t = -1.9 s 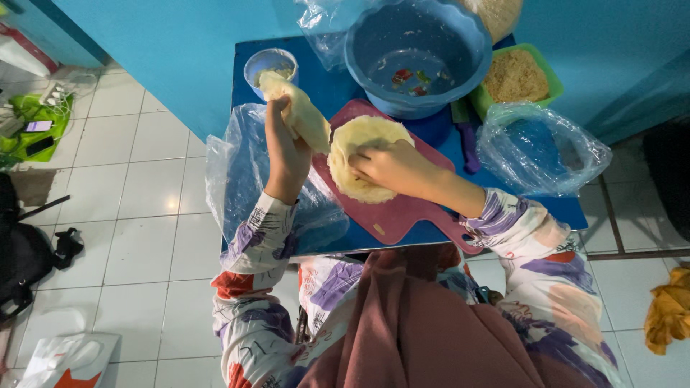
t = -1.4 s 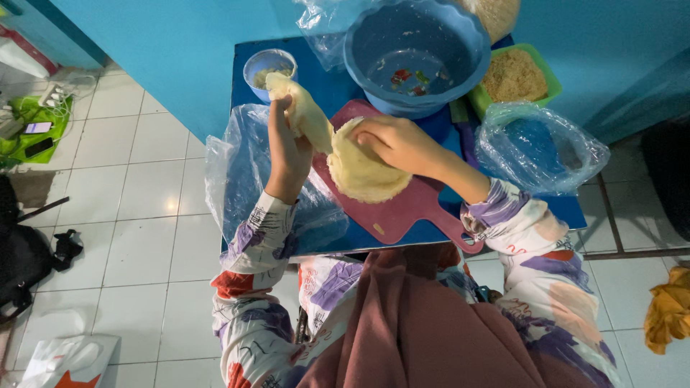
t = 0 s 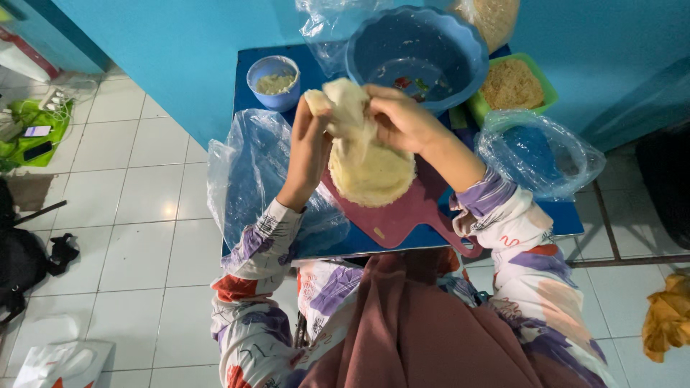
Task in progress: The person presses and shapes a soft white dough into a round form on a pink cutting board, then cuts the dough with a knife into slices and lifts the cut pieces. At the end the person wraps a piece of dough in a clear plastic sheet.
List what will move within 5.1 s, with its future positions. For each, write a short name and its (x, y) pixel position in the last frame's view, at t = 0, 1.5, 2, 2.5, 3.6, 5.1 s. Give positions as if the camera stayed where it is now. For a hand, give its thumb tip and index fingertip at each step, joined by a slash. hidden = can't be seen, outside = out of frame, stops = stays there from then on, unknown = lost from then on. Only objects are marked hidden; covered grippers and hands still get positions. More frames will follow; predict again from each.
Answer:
thin pale dough sheet: (343, 116) (280, 113) (297, 115) (353, 150) (373, 135) (369, 154)
left hand: (327, 106)/(329, 100) (259, 106)/(262, 87) (278, 104)/(282, 81) (328, 126)/(345, 122) (337, 118)/(343, 111) (349, 157)/(338, 133)
right hand: (366, 101)/(358, 98) (363, 157)/(365, 150) (364, 200)/(362, 172) (371, 138)/(356, 130) (405, 94)/(401, 87) (387, 143)/(389, 125)

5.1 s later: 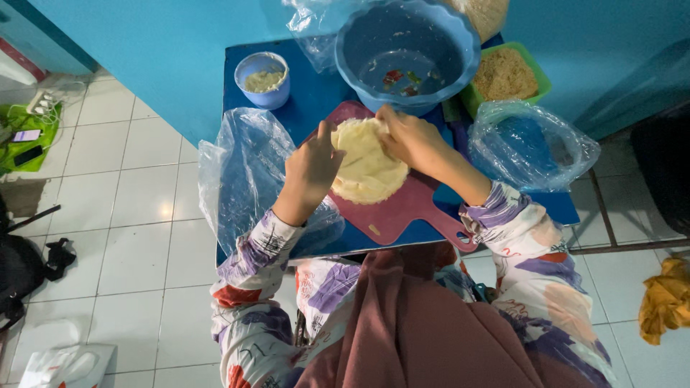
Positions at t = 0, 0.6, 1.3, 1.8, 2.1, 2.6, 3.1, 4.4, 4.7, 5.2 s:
left hand: (344, 152)/(332, 128) (333, 147)/(325, 132) (346, 141)/(338, 133) (340, 140)/(336, 115) (373, 188)/(372, 165) (363, 152)/(361, 153) (362, 151)/(361, 147) (365, 181)/(375, 169) (332, 128)/(338, 120) (350, 126)/(347, 121)
right hand: (382, 137)/(384, 119) (379, 135)/(381, 119) (388, 136)/(389, 124) (392, 137)/(381, 123) (405, 155)/(401, 151) (400, 169)/(399, 161) (388, 168)/(383, 159) (392, 187)/(394, 176) (385, 165)/(394, 159) (372, 128)/(379, 121)

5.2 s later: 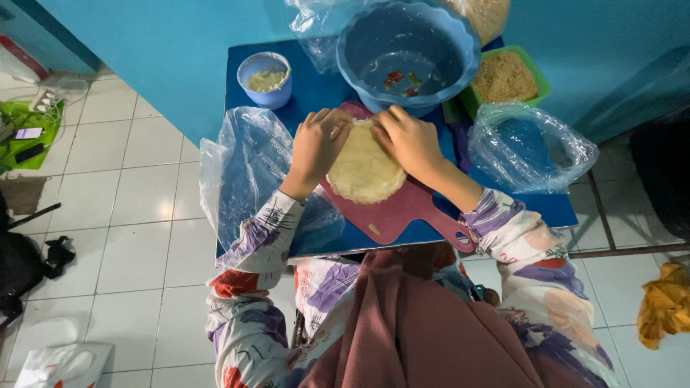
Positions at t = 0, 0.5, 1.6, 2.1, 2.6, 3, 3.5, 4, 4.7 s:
purple-handled knife: (455, 126) (455, 126) (455, 126) (455, 126) (455, 126) (455, 118) (478, 134) (383, 163) (376, 176)
left hand: (351, 127)/(348, 122) (350, 127)/(345, 123) (348, 132)/(346, 121) (370, 159)/(372, 137) (375, 170)/(375, 139) (397, 185)/(399, 147) (324, 157)/(324, 131) (341, 163)/(333, 146) (368, 191)/(344, 156)
right hand: (372, 129)/(380, 122) (386, 136)/(384, 127) (394, 185)/(397, 178) (404, 131)/(401, 128) (391, 135)/(399, 127) (454, 137)/(456, 127) (489, 177)/(484, 135) (423, 214)/(399, 170) (408, 240)/(385, 198)

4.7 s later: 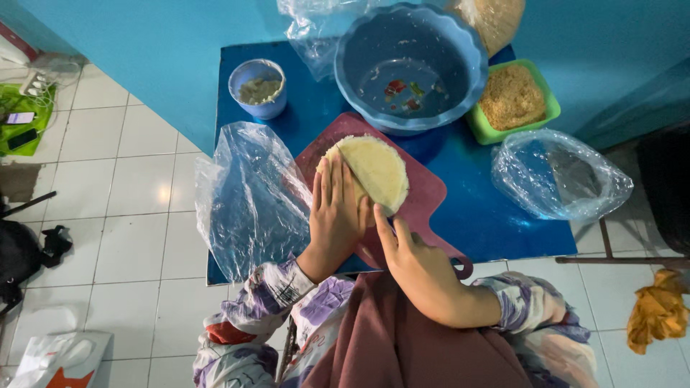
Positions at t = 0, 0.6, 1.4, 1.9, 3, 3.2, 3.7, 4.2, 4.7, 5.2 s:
round stack of pale dough sheets: (365, 176) (365, 176) (365, 176) (365, 176) (364, 162) (364, 162) (369, 167) stops
purple-handled knife: (370, 200) (376, 197) (376, 195) (382, 188) (413, 155) (404, 160) (382, 186) (377, 192) (376, 192) (379, 187)
left hand: (365, 197)/(341, 161) (319, 171)/(315, 148) (350, 184)/(319, 152) (357, 177)/(326, 146) (395, 174)/(391, 151) (406, 181)/(404, 160) (331, 164)/(337, 135) (365, 178)/(345, 144) (356, 178)/(344, 146) (363, 167)/(342, 131)
right hand: (403, 248)/(381, 206) (410, 240)/(387, 199) (410, 233)/(384, 192) (417, 225)/(393, 184) (432, 187)/(426, 147) (425, 190)/(415, 152) (413, 225)/(393, 183) (407, 231)/(386, 188) (404, 234)/(384, 190) (405, 227)/(386, 184)

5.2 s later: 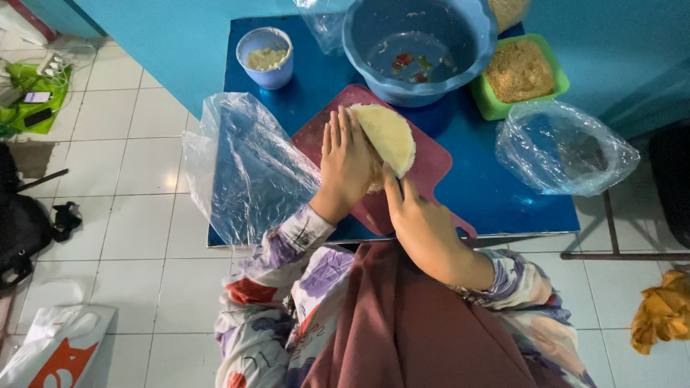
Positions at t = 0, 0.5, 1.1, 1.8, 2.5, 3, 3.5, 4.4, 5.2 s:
round stack of pale dough sheets: (375, 145) (378, 140) (379, 133) (377, 130) (377, 127) (378, 128) (373, 123) (368, 123) (362, 120)
pink cutting board: (386, 176) (386, 176) (386, 176) (386, 176) (386, 176) (386, 176) (386, 176) (376, 160) (372, 153)
purple-handled knife: (382, 161) (375, 147) (364, 120) (372, 136) (365, 119) (373, 136) (365, 124) (369, 136) (367, 136)
left hand: (368, 150)/(349, 113) (374, 147)/(349, 111) (375, 147)/(365, 117) (371, 133)/(349, 101) (370, 133)/(352, 99) (372, 133)/(351, 100) (367, 128)/(345, 97) (362, 127)/(340, 96) (355, 122)/(334, 92)
right hand: (407, 209)/(390, 166) (399, 190)/(384, 147) (383, 160)/(374, 124) (396, 175)/(382, 138) (385, 146)/(372, 118) (397, 174)/(383, 138) (390, 159)/(374, 127) (398, 173)/(383, 137) (395, 178)/(375, 137)

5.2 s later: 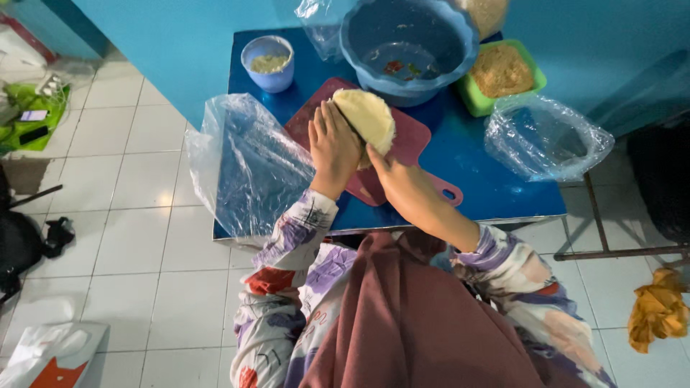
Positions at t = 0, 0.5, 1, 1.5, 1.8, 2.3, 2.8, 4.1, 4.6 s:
round stack of pale dough sheets: (357, 127) (357, 124) (357, 125) (355, 124) (353, 124) (355, 120) (356, 122) (354, 114) (352, 111)
pink cutting board: (370, 154) (369, 151) (366, 147) (366, 147) (366, 147) (366, 147) (366, 147) (363, 138) (363, 135)
purple-handled knife: (362, 141) (363, 140) (370, 152) (362, 139) (368, 153) (366, 144) (375, 156) (377, 146) (369, 138)
right hand: (391, 182)/(371, 142) (389, 176)/(373, 144) (402, 194)/(382, 158) (390, 177)/(371, 142) (400, 195)/(379, 159) (398, 183)/(377, 148) (403, 190)/(386, 163) (403, 181)/(386, 151) (398, 172)/(378, 142)

